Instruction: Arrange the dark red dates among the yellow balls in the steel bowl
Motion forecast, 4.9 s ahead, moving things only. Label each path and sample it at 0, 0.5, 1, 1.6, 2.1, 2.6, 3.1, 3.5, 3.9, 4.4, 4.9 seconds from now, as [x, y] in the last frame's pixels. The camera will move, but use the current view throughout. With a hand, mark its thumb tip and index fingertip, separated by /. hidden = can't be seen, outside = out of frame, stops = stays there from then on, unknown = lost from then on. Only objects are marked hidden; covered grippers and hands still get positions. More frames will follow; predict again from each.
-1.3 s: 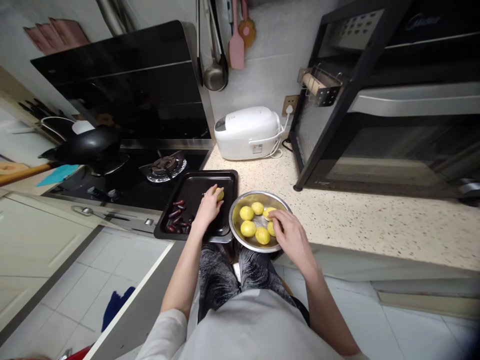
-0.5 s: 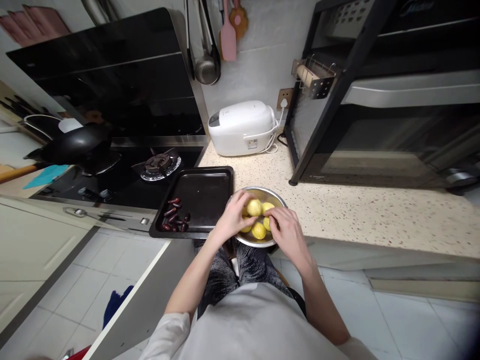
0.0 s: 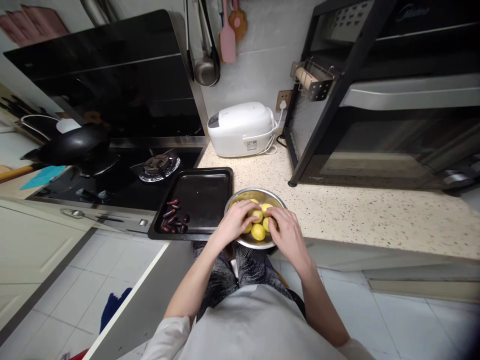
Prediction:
left hand: [260, 217]/[264, 212] [259, 218]/[262, 213] [252, 214]/[255, 197] [196, 218]/[186, 195] [192, 221]/[184, 208] [192, 224]/[179, 207] [188, 213]/[178, 205] [187, 209]/[179, 205] [195, 214]/[190, 207] [197, 225]/[195, 215] [191, 216]/[196, 214]

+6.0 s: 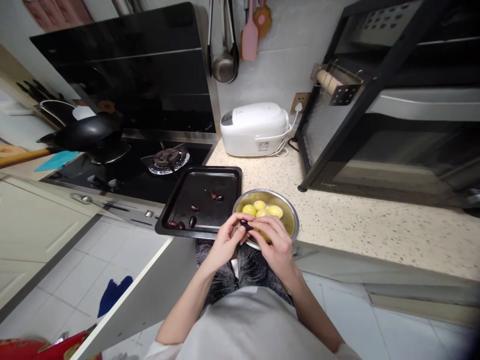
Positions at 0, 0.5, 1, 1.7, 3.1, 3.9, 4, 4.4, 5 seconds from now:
dark red date: [245, 225] [274, 206] [268, 206] stops
dark red date: hidden hidden hidden [250, 226] [277, 216] stops
dark red date: hidden hidden hidden hidden [247, 229] [272, 225] [273, 227] [271, 224] [270, 223]
left hand: [247, 225]/[253, 220] [243, 221]/[244, 215] [246, 223]/[246, 218] [251, 227]/[249, 223] [255, 232]/[246, 213] [245, 226]/[246, 215] [240, 223]/[241, 213] [196, 214]/[192, 211] [199, 217]/[193, 206]
right hand: [254, 229]/[246, 227] [278, 208]/[276, 209] [271, 204]/[270, 210] [254, 229]/[250, 225] [256, 234]/[248, 229] [275, 230]/[276, 226] [275, 230]/[277, 226] [274, 229]/[276, 224] [273, 227]/[274, 222]

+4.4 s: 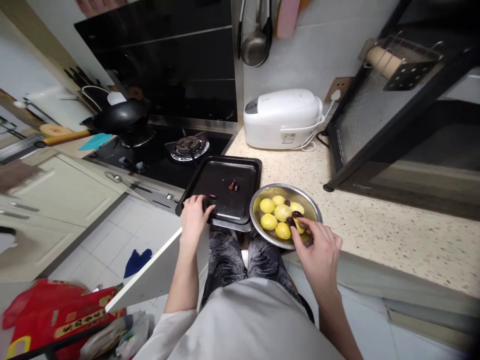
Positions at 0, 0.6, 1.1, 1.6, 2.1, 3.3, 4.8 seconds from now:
dark red date: hidden hidden hidden hidden [261, 223] [278, 223] [280, 224]
dark red date: hidden hidden hidden hidden hidden [262, 219] [271, 211]
left hand: [213, 203]/[210, 199] [216, 206]/[211, 194] [213, 210]/[205, 198] [216, 208]/[217, 203] [265, 228]/[264, 216] [266, 223]/[263, 219] [270, 216]/[271, 211]
right hand: [294, 227]/[296, 222] [294, 224]/[294, 220] [293, 224]/[293, 220] [293, 225]/[293, 221] [265, 233]/[257, 216] [280, 227]/[278, 219] [292, 221]/[287, 221]

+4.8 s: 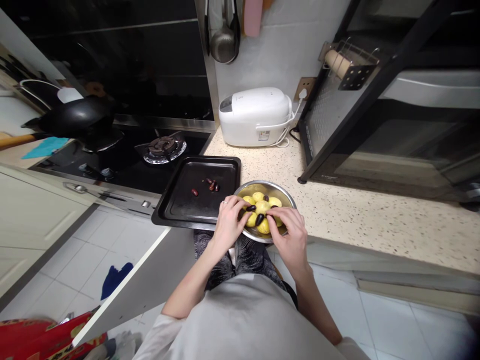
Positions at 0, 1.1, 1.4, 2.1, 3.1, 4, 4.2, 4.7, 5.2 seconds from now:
handful of dark red dates: [212, 186] [212, 186] [213, 185] [215, 187] [243, 204] [230, 207] [230, 207] [235, 210] [236, 214]
left hand: [251, 212]/[251, 208] [216, 192]/[208, 175] [222, 193]/[215, 183] [223, 193]/[218, 186] [242, 194]/[242, 200] [229, 205]/[230, 203] [231, 206]/[231, 204] [234, 207]/[235, 204] [241, 211]/[242, 210]
right hand: [270, 216]/[266, 216] [273, 217]/[268, 215] [272, 216]/[267, 215] [270, 215]/[266, 214] [253, 201]/[250, 198] [257, 194]/[259, 199] [257, 196]/[259, 200] [247, 205]/[244, 203] [265, 205]/[262, 200]

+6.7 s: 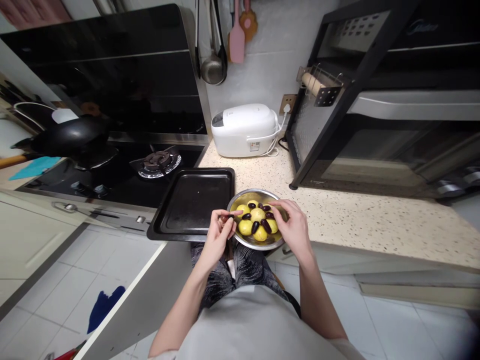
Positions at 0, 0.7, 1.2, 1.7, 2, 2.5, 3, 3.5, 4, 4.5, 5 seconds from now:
handful of dark red dates: [228, 218] [247, 206] [247, 209] [247, 209] [249, 210] [249, 208] [259, 212] [259, 212] [259, 212] [259, 212] [264, 218]
left hand: [237, 219]/[229, 218] [249, 210]/[252, 208] [250, 211]/[253, 209] [250, 211]/[252, 206] [238, 204]/[248, 194] [240, 214]/[251, 202] [244, 223]/[242, 210] [243, 224]/[242, 211] [243, 225]/[244, 213] [252, 230]/[248, 207] [267, 238]/[263, 201]
right hand: [276, 208]/[268, 207] [280, 210]/[274, 210] [278, 210]/[273, 210] [277, 210]/[272, 210] [256, 224]/[250, 221] [249, 229]/[242, 225] [275, 221]/[274, 218] [274, 221]/[271, 220] [285, 220]/[281, 221] [284, 219]/[281, 220] [265, 227]/[269, 212]

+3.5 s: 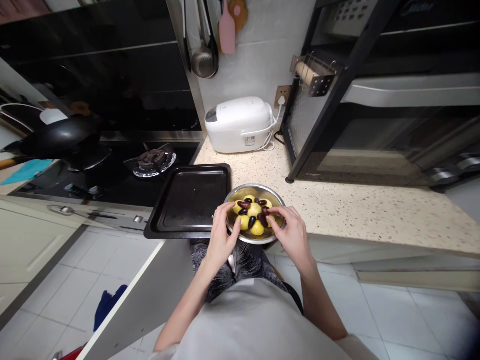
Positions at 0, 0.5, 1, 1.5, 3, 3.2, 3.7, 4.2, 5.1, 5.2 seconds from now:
dark red date: [252, 222] [252, 222] [253, 221] [252, 221] [247, 218] [246, 217] [244, 216] [242, 210] hidden hidden
handful of dark red dates: [254, 207] [254, 207] [254, 207] [260, 213] [256, 215] [255, 214] [253, 215] [253, 212] [239, 193] [240, 193]
left hand: [240, 220]/[238, 206] [239, 221]/[240, 208] [249, 225]/[243, 203] [264, 232]/[259, 196] [249, 219]/[251, 210] [247, 218]/[251, 211] [245, 219]/[249, 212] [240, 214]/[247, 210] [242, 183]/[244, 186] [241, 182]/[244, 187]
right hand: [270, 215]/[267, 215] [281, 214]/[278, 215] [280, 213]/[277, 214] [261, 221]/[266, 207] [263, 223]/[256, 218] [263, 223]/[255, 219] [264, 223]/[257, 218] [267, 220]/[259, 217] [243, 196]/[235, 192] [241, 197]/[235, 190]

